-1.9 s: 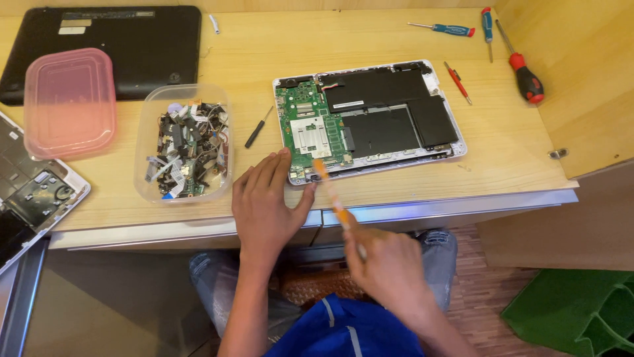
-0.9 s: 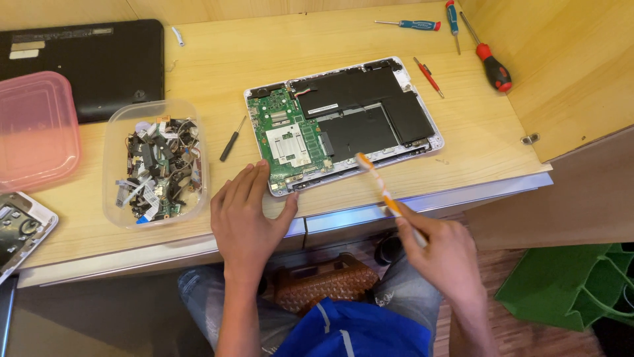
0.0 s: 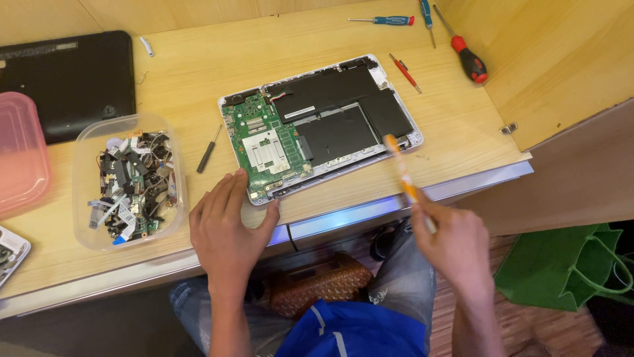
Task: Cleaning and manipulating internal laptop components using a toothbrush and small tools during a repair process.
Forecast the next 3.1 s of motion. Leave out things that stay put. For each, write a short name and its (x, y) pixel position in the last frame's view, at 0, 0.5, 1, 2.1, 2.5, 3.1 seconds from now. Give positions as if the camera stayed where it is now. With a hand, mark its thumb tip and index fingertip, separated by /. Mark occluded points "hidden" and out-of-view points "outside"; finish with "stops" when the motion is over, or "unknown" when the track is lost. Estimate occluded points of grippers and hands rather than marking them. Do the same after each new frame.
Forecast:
orange and white toothbrush: (408, 183) (435, 181) (446, 178) (442, 152) (409, 114) (280, 176)
right hand: (416, 208)/(415, 195) (447, 202)/(443, 184) (455, 198)/(454, 179) (455, 168)/(449, 160) (417, 131)/(417, 126) (292, 196)/(305, 190)

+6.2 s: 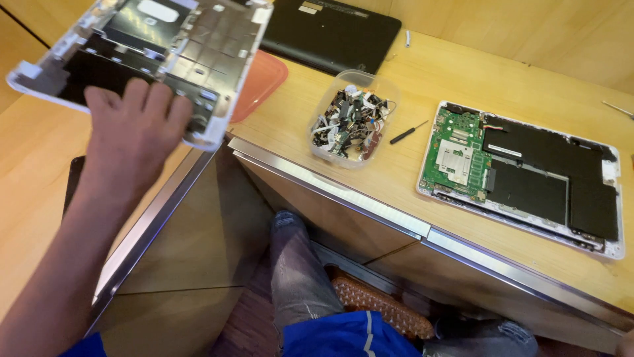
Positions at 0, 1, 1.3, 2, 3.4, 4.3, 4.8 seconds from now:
orange and white toothbrush: hidden outside outside outside (584, 159) (589, 179) (535, 173)
white laptop bottom cover with metallic inside: (149, 55) (626, 127) outside (573, 83) (559, 65) (569, 70) (593, 78)
left hand: (144, 110)/(166, 112) (497, 121)/(500, 68) (488, 77)/(532, 78) (442, 68)/(460, 84) (432, 71)/(453, 84) (445, 72)/(465, 89) (456, 74)/(477, 95)
right hand: outside/(609, 265) outside outside outside (584, 192)/(588, 202) (585, 208)/(588, 218) (540, 206)/(545, 208)

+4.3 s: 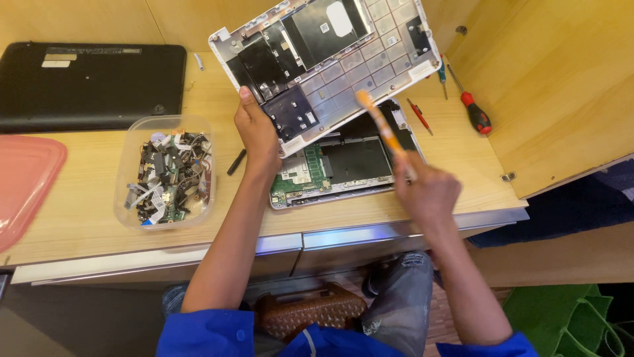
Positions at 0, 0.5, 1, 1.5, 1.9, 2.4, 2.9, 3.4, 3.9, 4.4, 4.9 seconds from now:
orange and white toothbrush: (388, 136) (353, 149) (365, 117) (317, 165) (408, 100) (346, 108) (292, 150) (284, 79) (339, 120) (309, 118) (317, 141)
white laptop bottom cover with metallic inside: (325, 64) (343, 67) (328, 61) (328, 71) (324, 65) (333, 73) (317, 63) (335, 83) (304, 60) (325, 72) (317, 71)
left hand: (239, 90)/(268, 98) (249, 90)/(279, 101) (238, 101)/(268, 101) (240, 109)/(261, 103) (241, 101)/(262, 97) (254, 94)/(276, 90) (237, 106)/(255, 99) (258, 94)/(283, 97) (223, 106)/(239, 101) (244, 96)/(268, 93) (242, 94)/(264, 93)
right hand: (396, 159)/(402, 165) (369, 174)/(373, 174) (375, 145)/(381, 147) (334, 189)/(338, 187) (410, 122)/(416, 129) (359, 132)/(368, 137) (314, 172)/(323, 174) (302, 103)/(314, 109) (361, 148)/(371, 148) (331, 144)/(338, 145) (334, 165)/(344, 167)

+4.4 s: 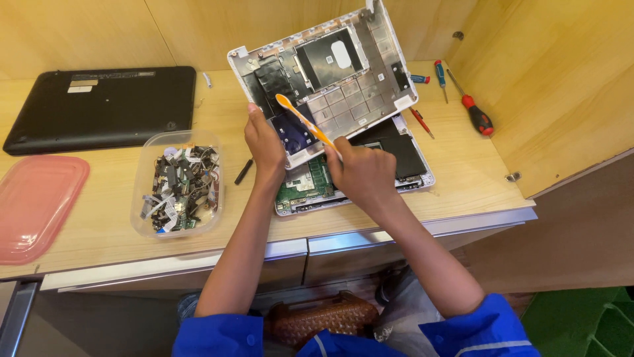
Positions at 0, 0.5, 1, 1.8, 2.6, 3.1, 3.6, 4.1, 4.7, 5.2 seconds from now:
orange and white toothbrush: (310, 127) (318, 148) (291, 122) (338, 91) (470, 43) (477, 51) (443, 40) (344, 74) (346, 70) (327, 74)
white laptop bottom cover with metallic inside: (324, 83) (317, 83) (331, 85) (339, 91) (343, 91) (347, 95) (340, 102) (309, 90) (320, 91) (323, 89)
left hand: (249, 110)/(271, 106) (246, 108)/(268, 106) (262, 109)/(285, 115) (267, 111)/(288, 119) (306, 100)/(287, 120) (287, 93)/(284, 124) (244, 99)/(269, 114) (231, 99)/(253, 113) (251, 97)/(261, 121) (254, 97)/(263, 121)
right hand: (332, 151)/(339, 151) (336, 171)/(346, 173) (308, 148)/(320, 149) (351, 118)/(365, 124) (419, 64)/(434, 69) (429, 75)/(440, 75) (416, 72)/(426, 81) (352, 98)/(354, 101) (351, 94)/(349, 107) (334, 100)/(341, 109)

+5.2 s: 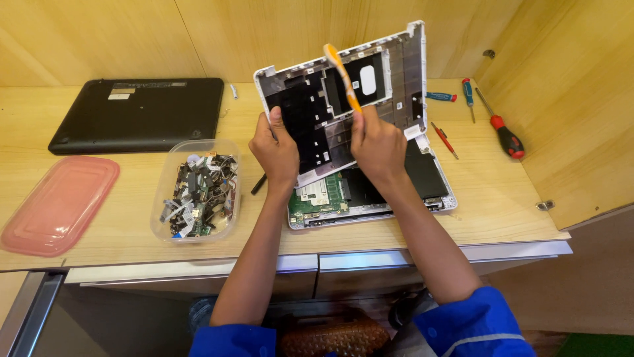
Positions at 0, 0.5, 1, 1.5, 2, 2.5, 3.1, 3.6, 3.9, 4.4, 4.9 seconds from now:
orange and white toothbrush: (349, 90) (334, 102) (327, 105) (319, 108) (327, 105) (322, 107) (331, 101) (342, 102) (374, 88) (362, 91) (400, 83)
white laptop bottom cover with metallic inside: (344, 105) (336, 101) (337, 103) (334, 103) (336, 102) (333, 102) (333, 100) (322, 96) (336, 109) (336, 109) (330, 110)
left hand: (275, 111)/(282, 134) (271, 110)/(279, 134) (274, 111)/(282, 132) (272, 114)/(281, 134) (272, 113)/(281, 134) (271, 114)/(281, 135) (270, 113)/(278, 135) (257, 110)/(267, 128) (268, 107)/(275, 128) (270, 107)/(277, 130) (265, 107)/(271, 128)
right hand: (354, 115)/(361, 125) (341, 127)/(347, 137) (338, 128)/(343, 139) (329, 131)/(336, 145) (335, 127)/(342, 142) (331, 130)/(340, 142) (338, 126)/(345, 137) (347, 123)/(354, 134) (374, 112)/(374, 126) (373, 111)/(377, 121) (409, 103)/(409, 116)

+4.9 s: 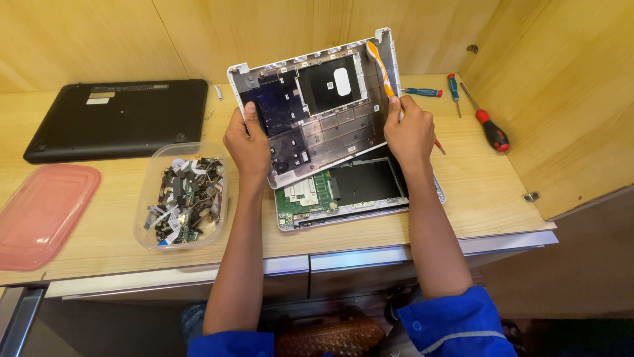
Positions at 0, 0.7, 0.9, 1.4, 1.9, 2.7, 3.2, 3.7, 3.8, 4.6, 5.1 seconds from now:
orange and white toothbrush: (385, 79) (395, 80) (387, 82) (365, 92) (314, 141) (380, 83) (315, 145) (349, 100) (323, 128) (310, 135) (308, 127)
white laptop bottom cover with metallic inside: (316, 108) (304, 103) (288, 90) (251, 80) (238, 76) (258, 81) (245, 81) (252, 80) (245, 82) (249, 77) (259, 79)
left hand: (249, 107)/(257, 129) (234, 110)/(247, 127) (214, 108)/(231, 122) (186, 119)/(200, 123) (179, 125)/(190, 126) (187, 113)/(206, 115) (183, 119)/(198, 120) (184, 119)/(195, 116) (181, 119)/(192, 116) (184, 122)/(193, 117) (192, 121)/(197, 115)
right hand: (395, 99)/(395, 112) (401, 97)/(400, 109) (394, 100)/(394, 111) (373, 107)/(374, 119) (329, 148)/(334, 154) (388, 101)/(388, 114) (330, 154)/(335, 159) (356, 115)/(361, 124) (336, 141)/(340, 143) (324, 143)/(332, 143) (322, 136)/(334, 141)

